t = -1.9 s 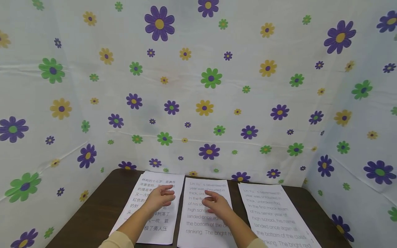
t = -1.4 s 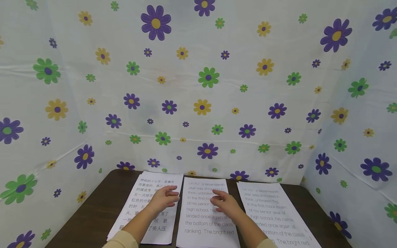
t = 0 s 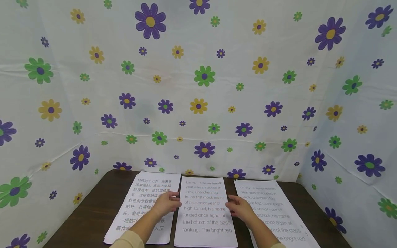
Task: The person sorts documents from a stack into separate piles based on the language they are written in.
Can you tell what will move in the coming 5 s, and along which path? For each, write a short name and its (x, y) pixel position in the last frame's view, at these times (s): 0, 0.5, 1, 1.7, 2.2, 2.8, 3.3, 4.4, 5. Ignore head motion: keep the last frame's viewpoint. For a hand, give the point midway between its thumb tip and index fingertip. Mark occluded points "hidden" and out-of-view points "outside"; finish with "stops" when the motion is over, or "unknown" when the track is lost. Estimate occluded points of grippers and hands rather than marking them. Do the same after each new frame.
white sheet with English text: (204, 208) (204, 208) (205, 209) (205, 208) (205, 206) (203, 200) (204, 194) (211, 187) (227, 188)
left hand: (178, 201) (178, 206) (179, 207) (181, 209) (180, 207) (178, 203) (177, 196) (183, 188) (199, 187)
right hand: (228, 202) (230, 207) (230, 210) (230, 212) (229, 211) (228, 205) (229, 197) (239, 188) (255, 189)

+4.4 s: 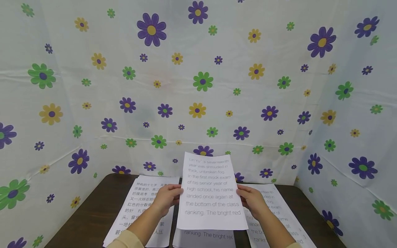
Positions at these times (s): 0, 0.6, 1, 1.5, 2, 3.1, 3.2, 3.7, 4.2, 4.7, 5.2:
white sheet with English text: (210, 189) (225, 190) (239, 191) (252, 195) (261, 199) (270, 212) (269, 212) (269, 214) (269, 214) (266, 211) (266, 211)
left hand: (182, 191) (198, 189) (209, 192) (224, 197) (234, 202) (245, 218) (244, 219) (245, 221) (247, 218) (234, 210) (213, 201)
right hand: (237, 191) (253, 191) (265, 193) (281, 197) (289, 204) (294, 216) (294, 217) (294, 217) (294, 215) (274, 203) (255, 201)

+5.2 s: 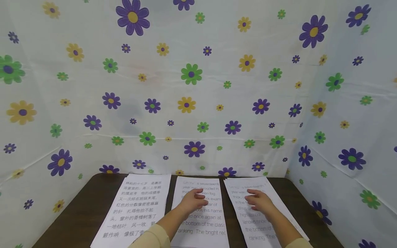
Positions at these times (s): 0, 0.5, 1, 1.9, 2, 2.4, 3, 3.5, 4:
white sheet with English text: (197, 209) (197, 209) (197, 209) (197, 209) (198, 208) (199, 210) (199, 209) (197, 205) (196, 200)
left hand: (205, 198) (180, 194) (172, 198) (170, 204) (171, 205) (173, 206) (173, 208) (172, 207) (170, 203)
right hand: (247, 196) (235, 197) (228, 199) (226, 205) (225, 205) (224, 207) (223, 210) (223, 209) (222, 203)

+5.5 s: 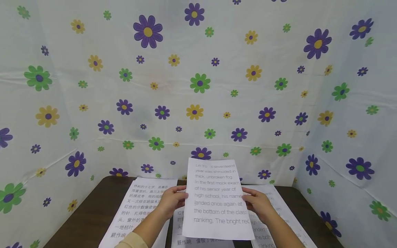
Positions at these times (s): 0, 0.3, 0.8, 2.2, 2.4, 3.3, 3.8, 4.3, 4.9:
white sheet with English text: (215, 196) (223, 198) (241, 200) (263, 210) (263, 213) (267, 219) (268, 220) (267, 219) (266, 216)
left hand: (187, 193) (194, 193) (212, 197) (238, 211) (238, 212) (240, 220) (244, 225) (238, 220) (224, 208)
right hand: (243, 195) (251, 197) (268, 198) (290, 211) (291, 214) (290, 221) (291, 222) (290, 215) (274, 203)

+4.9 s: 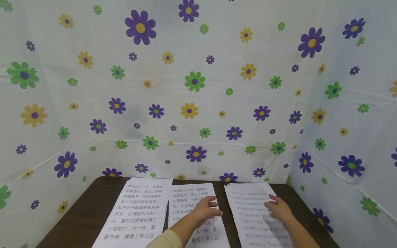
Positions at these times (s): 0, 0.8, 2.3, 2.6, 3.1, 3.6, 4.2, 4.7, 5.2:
white sheet with Chinese text: (194, 214) (194, 214) (194, 214) (194, 214) (196, 215) (199, 214) (199, 211) (196, 205) (197, 199)
left hand: (219, 207) (178, 192) (169, 213) (167, 211) (171, 212) (172, 218) (174, 219) (170, 214) (171, 206)
right hand: (268, 201) (243, 193) (221, 210) (223, 210) (222, 213) (224, 219) (223, 216) (222, 208) (222, 202)

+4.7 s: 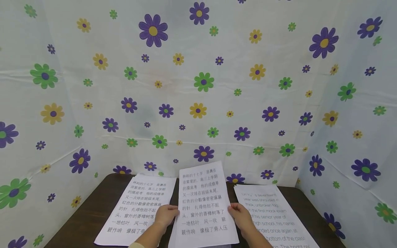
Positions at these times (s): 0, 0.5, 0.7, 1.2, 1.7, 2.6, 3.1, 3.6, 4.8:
white sheet with Chinese text: (203, 204) (204, 199) (205, 197) (199, 192) (190, 187) (170, 185) (158, 185) (148, 188) (142, 203)
left hand: (178, 213) (179, 204) (179, 201) (171, 194) (161, 189) (141, 187) (127, 187) (117, 189) (112, 203)
right hand: (229, 208) (229, 202) (230, 201) (226, 197) (219, 192) (201, 189) (187, 191) (177, 193) (167, 209)

